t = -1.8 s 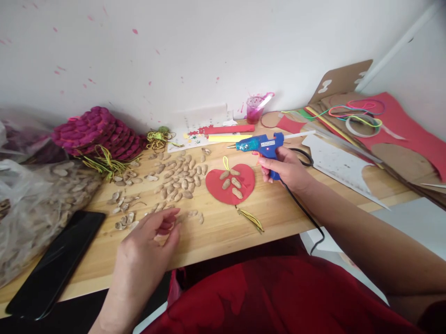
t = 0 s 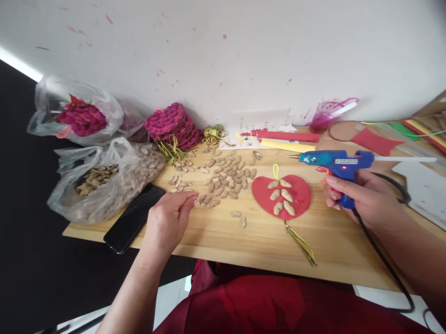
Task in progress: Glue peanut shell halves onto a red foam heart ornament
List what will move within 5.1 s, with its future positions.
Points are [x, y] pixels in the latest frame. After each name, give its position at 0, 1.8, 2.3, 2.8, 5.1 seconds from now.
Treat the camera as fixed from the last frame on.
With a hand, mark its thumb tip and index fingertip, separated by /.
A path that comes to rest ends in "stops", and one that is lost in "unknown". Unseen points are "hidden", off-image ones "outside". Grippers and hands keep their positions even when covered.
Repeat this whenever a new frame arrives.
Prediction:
left hand: [192, 198]/[195, 196] [175, 177]/[174, 175] [179, 169]/[177, 171] [200, 189]/[203, 190] [180, 182]/[182, 181]

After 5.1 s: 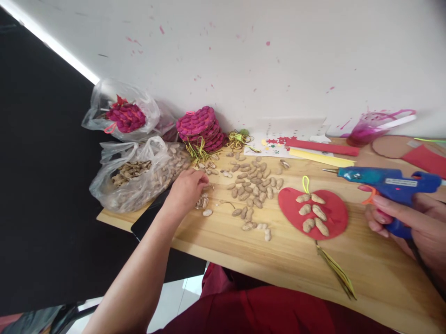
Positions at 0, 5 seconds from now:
left hand: [204, 183]/[206, 183] [210, 181]/[215, 181]

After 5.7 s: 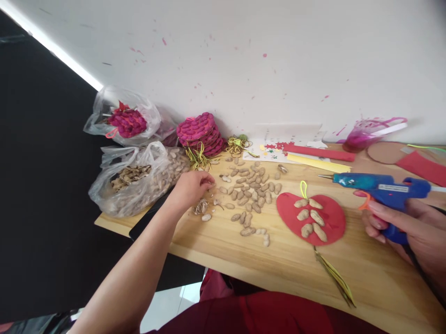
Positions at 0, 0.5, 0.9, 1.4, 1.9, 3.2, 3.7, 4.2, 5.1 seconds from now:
left hand: [210, 185]/[213, 184] [208, 187]/[216, 183] [222, 178]/[228, 179] [223, 181]/[228, 184] [224, 175]/[225, 178] [224, 168]/[227, 166] [193, 169]/[201, 166] [202, 168]/[206, 167] [213, 161]/[216, 161]
right hand: [364, 201]/[380, 222] [365, 199]/[379, 221] [361, 202]/[370, 208] [363, 203]/[372, 212] unknown

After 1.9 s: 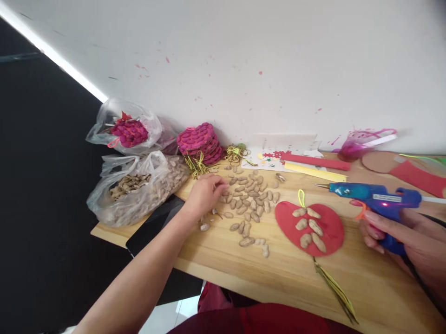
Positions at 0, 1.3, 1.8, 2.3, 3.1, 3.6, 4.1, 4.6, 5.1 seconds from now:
left hand: [223, 183]/[224, 186] [223, 176]/[226, 173] [193, 177]/[200, 174] [201, 176]/[205, 175] [212, 169]/[216, 169] [207, 179]/[212, 177] [204, 182]/[208, 174] [215, 174]/[222, 164] [213, 185]/[217, 183]

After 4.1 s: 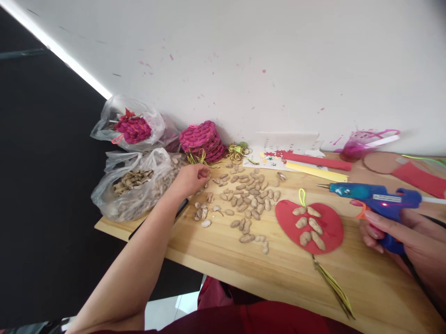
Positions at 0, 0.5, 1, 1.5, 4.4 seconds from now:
left hand: [206, 180]/[210, 172] [217, 172]/[224, 163] [215, 183]/[218, 181] [219, 182]/[220, 182] [195, 194]/[208, 192]

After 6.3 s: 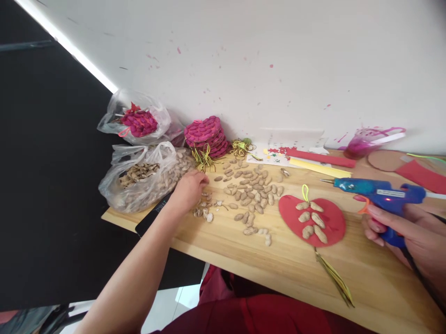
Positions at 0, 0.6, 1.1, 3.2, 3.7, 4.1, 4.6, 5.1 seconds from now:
blue hot glue gun: [387, 196] [401, 192] [404, 185] hidden hidden hidden outside outside
black scissors: hidden hidden outside outside outside outside [408, 219] [345, 249]
rounded hollow peanut shell piece: hidden hidden hidden hidden hidden hidden [236, 240] [249, 240]
left hand: [204, 183]/[208, 185] [212, 177]/[211, 182] [230, 158]/[235, 158] unknown
right hand: [365, 205]/[380, 223] [364, 207]/[370, 214] [369, 202]/[379, 219] outside outside outside [418, 232]/[430, 225] [311, 252]/[317, 247]

